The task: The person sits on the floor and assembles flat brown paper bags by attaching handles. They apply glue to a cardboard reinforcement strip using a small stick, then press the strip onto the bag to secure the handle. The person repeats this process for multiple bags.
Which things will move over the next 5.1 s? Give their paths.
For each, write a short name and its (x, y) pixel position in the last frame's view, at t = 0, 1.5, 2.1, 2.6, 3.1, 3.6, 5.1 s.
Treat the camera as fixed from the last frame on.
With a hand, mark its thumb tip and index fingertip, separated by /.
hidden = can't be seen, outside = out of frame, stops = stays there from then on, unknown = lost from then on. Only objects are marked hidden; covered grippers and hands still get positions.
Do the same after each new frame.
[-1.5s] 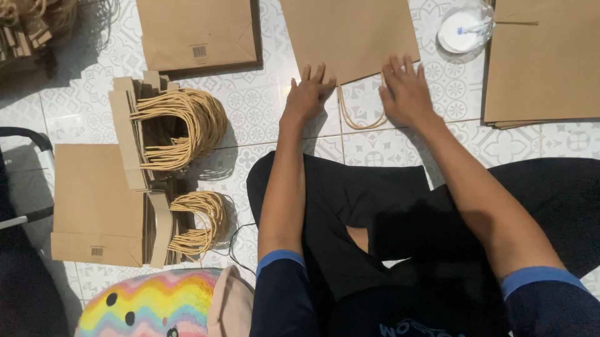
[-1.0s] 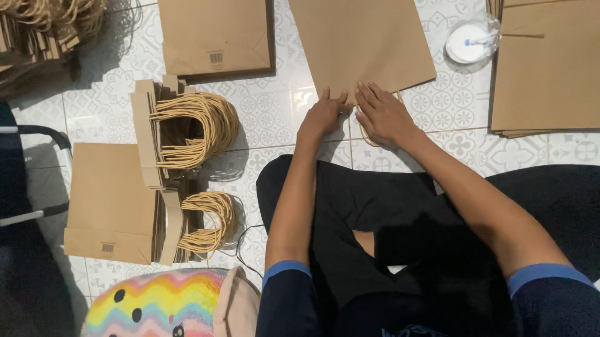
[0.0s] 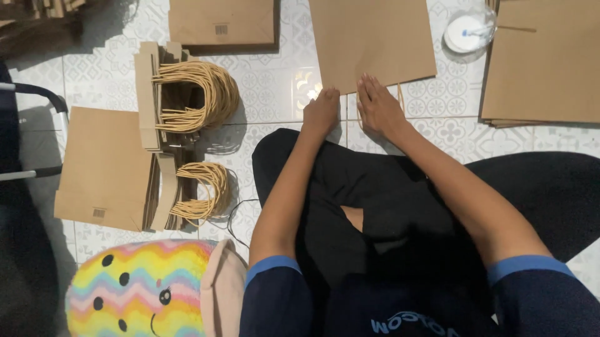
left hand: (331, 110)/(336, 93) (339, 89)/(337, 85) (346, 94)/(348, 79) (350, 112)/(358, 92) (343, 105)/(344, 88) (348, 106)/(352, 79) (349, 115)/(353, 96)
right hand: (357, 102)/(359, 81) (441, 62)/(429, 49) (368, 104)/(359, 81) (366, 102)/(357, 75) (368, 102)/(357, 74) (369, 103)/(358, 74) (377, 109)/(365, 87)

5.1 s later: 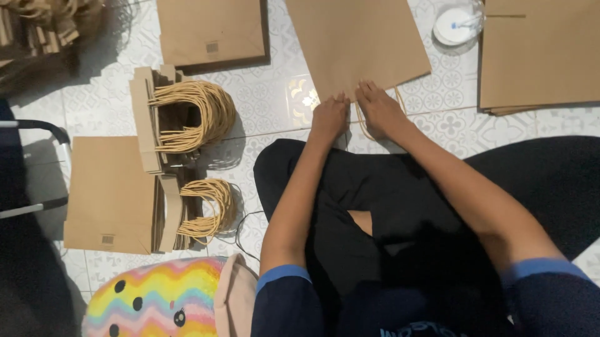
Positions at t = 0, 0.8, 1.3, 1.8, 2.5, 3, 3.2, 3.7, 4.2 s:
left hand: (343, 118)/(345, 99) (350, 108)/(343, 83) (344, 110)/(345, 85) (351, 107)/(344, 86) (351, 107)/(342, 88) (347, 101)/(345, 84) (347, 100)/(342, 85) (343, 108)/(343, 83) (359, 107)/(367, 80)
right hand: (370, 110)/(357, 89) (364, 104)/(356, 91) (385, 106)/(374, 86) (365, 102)/(353, 82) (387, 106)/(375, 88) (368, 105)/(353, 77) (364, 111)/(353, 90) (394, 97)/(386, 80) (384, 116)/(368, 92)

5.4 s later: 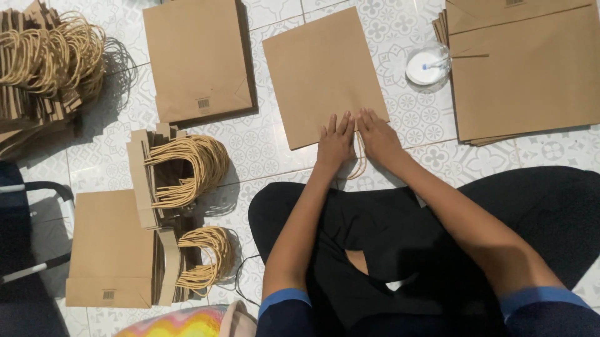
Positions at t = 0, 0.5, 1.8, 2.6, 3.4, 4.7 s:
left hand: (351, 141)/(354, 117) (348, 147)/(352, 118) (347, 147)/(353, 115) (347, 147)/(355, 115) (350, 153)/(353, 116) (346, 153)/(355, 125)

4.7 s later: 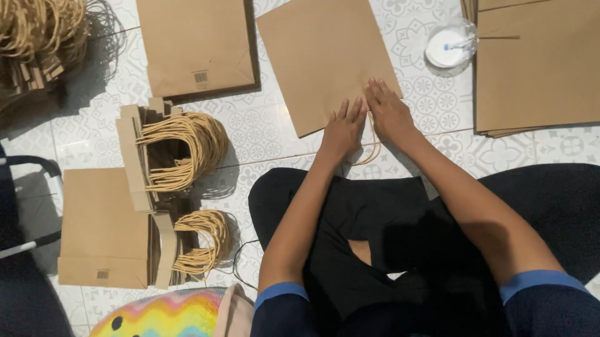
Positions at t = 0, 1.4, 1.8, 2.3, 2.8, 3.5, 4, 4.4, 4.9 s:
left hand: (354, 138)/(364, 108) (363, 125)/(368, 98) (361, 124)/(367, 99) (361, 124)/(367, 100) (359, 124)/(366, 97) (360, 126)/(366, 99) (355, 128)/(361, 99) (358, 129)/(364, 98) (362, 134)/(368, 98)
right hand: (378, 110)/(367, 86) (381, 114)/(374, 93) (402, 116)/(396, 95) (378, 109)/(366, 84) (392, 116)/(388, 95) (372, 103)/(364, 79) (383, 115)/(379, 98) (379, 118)/(371, 100) (382, 111)/(370, 84)

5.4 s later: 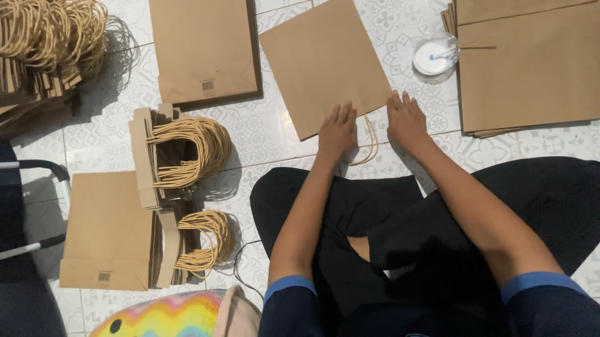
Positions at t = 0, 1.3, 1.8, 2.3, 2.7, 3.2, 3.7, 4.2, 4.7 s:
brown paper bag with handles: (326, 66) (342, 65) (343, 63) (342, 61) (345, 72) (351, 77) (345, 76) (387, 59) (343, 69)
left hand: (352, 128)/(355, 109) (334, 135)/(337, 114) (331, 135)/(336, 112) (339, 137)/(349, 128) (306, 107)/(286, 98) (321, 100)/(303, 91) (296, 97)/(294, 91) (278, 75)/(267, 63) (274, 87)/(272, 73)
right hand: (397, 120)/(391, 96) (352, 128)/(339, 107) (368, 131)/(359, 109) (402, 97)/(406, 80) (398, 86)/(408, 77) (390, 95)/(403, 76) (400, 72)/(398, 62) (458, 30)/outside (417, 54)/(420, 32)

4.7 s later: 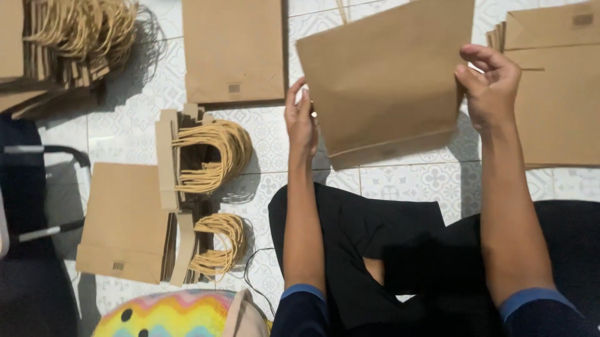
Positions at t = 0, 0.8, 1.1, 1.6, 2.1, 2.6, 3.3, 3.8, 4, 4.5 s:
brown paper bag with handles: (386, 86) (303, 73) (233, 26) (218, 37) (224, 45) stops
brown paper bag without handles: (564, 90) (564, 90) (564, 90) (564, 90) (564, 90) (564, 90) (589, 72) outside (512, 34) (359, 71)
left hand: (307, 93)/(306, 78) (259, 84)/(240, 59) (190, 37)/(172, 27) (214, 82)/(190, 61) (271, 66)/(255, 42) (452, 123)/(451, 113) (487, 124)/(480, 111) (497, 97)/(495, 80) (409, 93)/(405, 77) (326, 116)/(319, 110)
right hand: (461, 73)/(467, 51) (357, 105)/(360, 53) (279, 57)/(275, 3) (251, 77)/(256, 49) (301, 85)/(307, 64) (493, 112)/(490, 100) (599, 124)/outside outside (567, 66)/(579, 50) (411, 103)/(419, 85)

